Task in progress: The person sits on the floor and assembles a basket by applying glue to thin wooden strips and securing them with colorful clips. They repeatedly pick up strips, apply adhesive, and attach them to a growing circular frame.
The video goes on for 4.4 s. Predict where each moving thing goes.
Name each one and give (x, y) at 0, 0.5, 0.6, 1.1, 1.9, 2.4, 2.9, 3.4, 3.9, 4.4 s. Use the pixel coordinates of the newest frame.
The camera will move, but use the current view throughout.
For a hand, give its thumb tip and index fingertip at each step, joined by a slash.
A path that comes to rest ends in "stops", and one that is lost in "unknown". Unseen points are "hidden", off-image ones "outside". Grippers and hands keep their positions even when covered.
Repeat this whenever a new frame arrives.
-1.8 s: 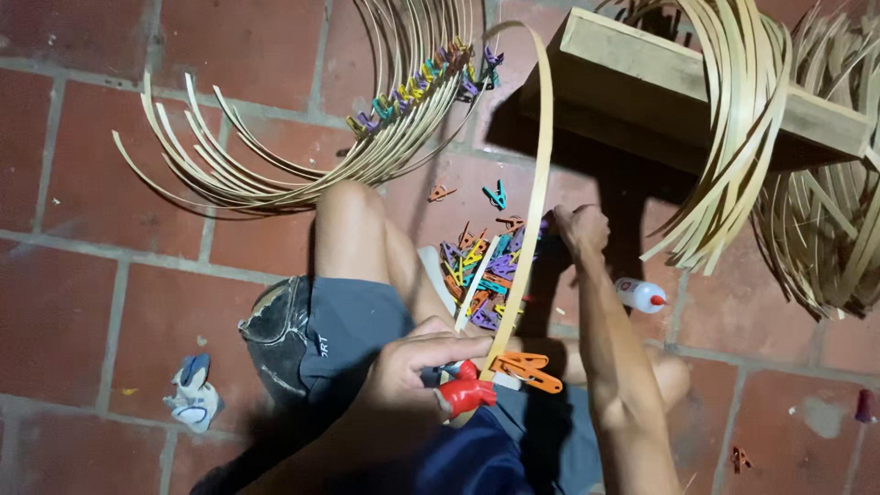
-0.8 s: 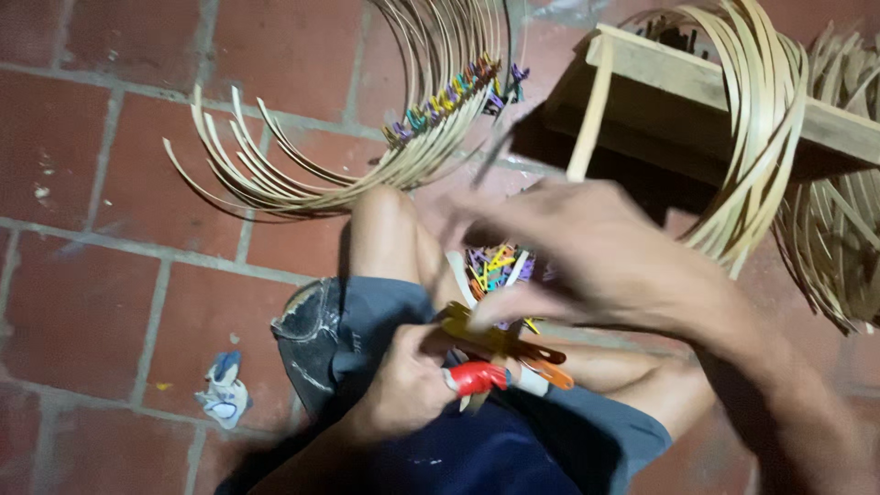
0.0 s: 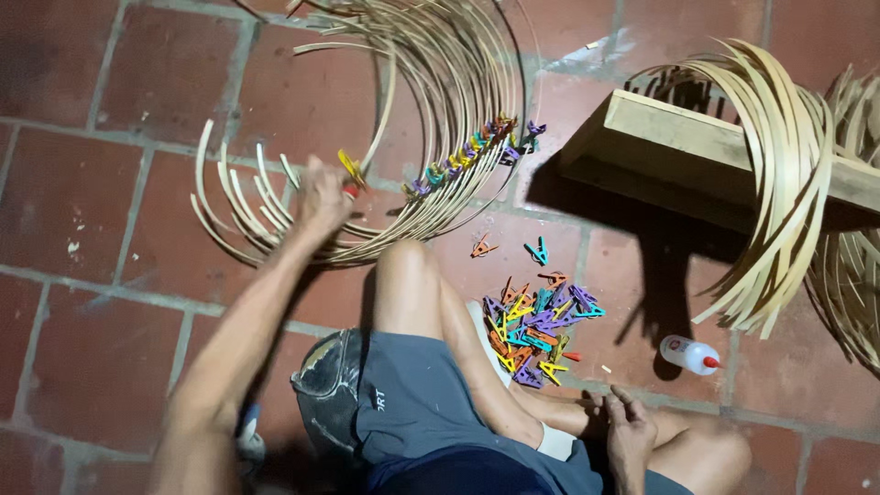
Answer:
yellow clip: (351, 168) (423, 194) stops
curved wooden strip: hidden hidden hidden hidden (832, 185) (835, 172) outside (618, 237) (523, 213) (476, 251)
left hand: (348, 186)/(358, 178) (373, 210)/(378, 209) (364, 200)/(369, 197) (496, 268)/(511, 274) (540, 319)/(547, 326) (559, 328)/(566, 339) (588, 306)/(592, 323) (683, 76)/(704, 57) (506, 12)/outside (477, 89)/(485, 82)
right hand: (610, 397)/(609, 387) (618, 383)/(610, 376) (688, 367)/(677, 364) (729, 267)/(740, 280) (790, 222)/(796, 229) (785, 215)/(787, 231) (821, 229)/(819, 228) (580, 415)/(585, 415) (603, 397)/(615, 395) (639, 445)/(650, 442)

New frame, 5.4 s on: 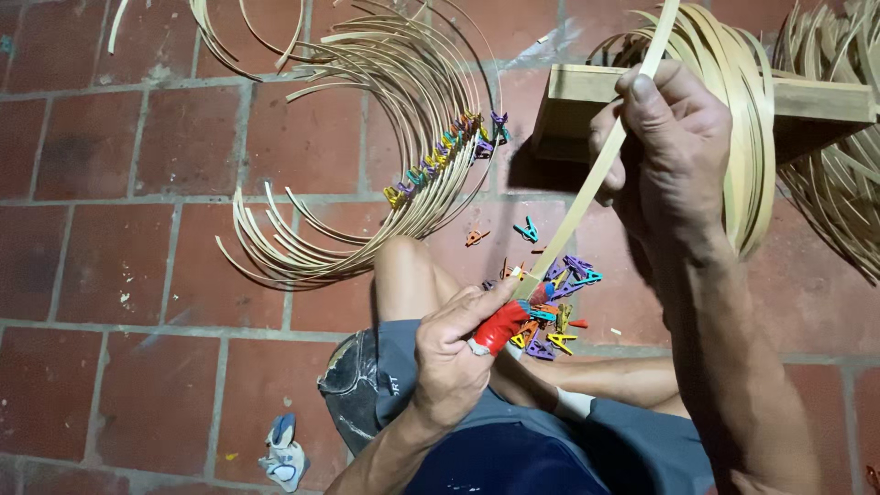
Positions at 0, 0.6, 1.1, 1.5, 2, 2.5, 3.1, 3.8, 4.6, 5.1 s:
curved wooden strip: (594, 179) (634, 167) (551, 201) (521, 220) (499, 218) (534, 213) (556, 212) (551, 214) (559, 207) (517, 214)
glue bottle with red cap: hidden hidden hidden (657, 302) (679, 301) (631, 323) (600, 314) (586, 303) (622, 293) (684, 304)
left hand: (516, 320)/(516, 278) (511, 332)/(529, 290) (533, 370)/(529, 306) (523, 376)/(523, 321) (505, 368)/(500, 306) (526, 375)/(521, 315) (542, 383)/(542, 320) (540, 384)/(542, 323) (538, 379)/(543, 321) (509, 361)/(514, 315)
right hand: (645, 82)/(624, 98) (556, 299)/(567, 241) (544, 328)/(534, 264) (642, 309)/(650, 301) (651, 296)/(695, 294) (628, 379)/(664, 296) (619, 375)/(632, 305) (625, 364)/(625, 306) (635, 348)/(674, 287) (668, 312)/(701, 310)

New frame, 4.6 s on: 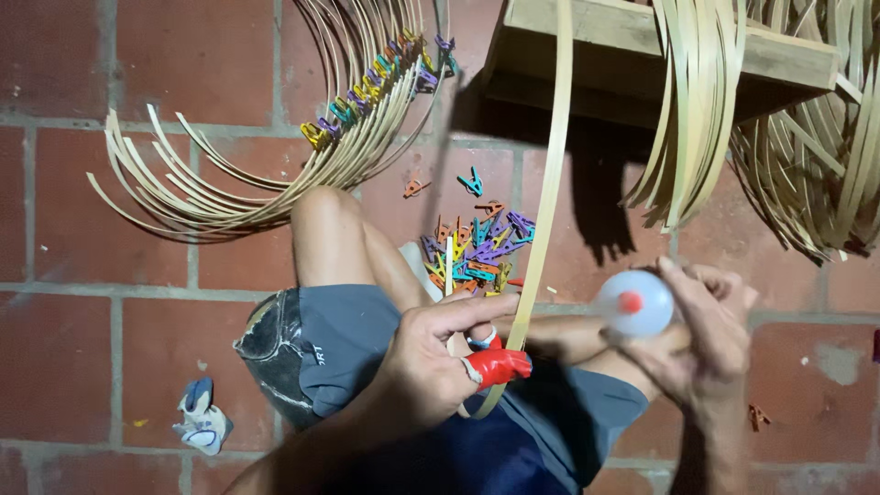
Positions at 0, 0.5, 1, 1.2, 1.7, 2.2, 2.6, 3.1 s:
curved wooden strip: (553, 172) (502, 175) (499, 175) (491, 177) (577, 178) (576, 184) (517, 166) (478, 135)
glue bottle with red cap: (635, 304) (656, 272) (653, 260) stops
teal clip: hidden hidden hidden (541, 259) (575, 344) (569, 361) (544, 317) (512, 295)
left hand: (514, 370)/(522, 304) (483, 348)/(490, 294) (484, 345)/(485, 282) (483, 341)/(484, 280) (526, 382)/(529, 331) (526, 393)/(529, 336) (493, 365)/(502, 306) (464, 341)/(468, 281)
right hand: (612, 329)/(663, 269) (630, 271)/(660, 269) (541, 251)/(538, 239) (538, 262)/(546, 259) (596, 357)/(598, 314) (584, 373)/(594, 335) (599, 261)/(596, 253) (535, 199)/(552, 214)

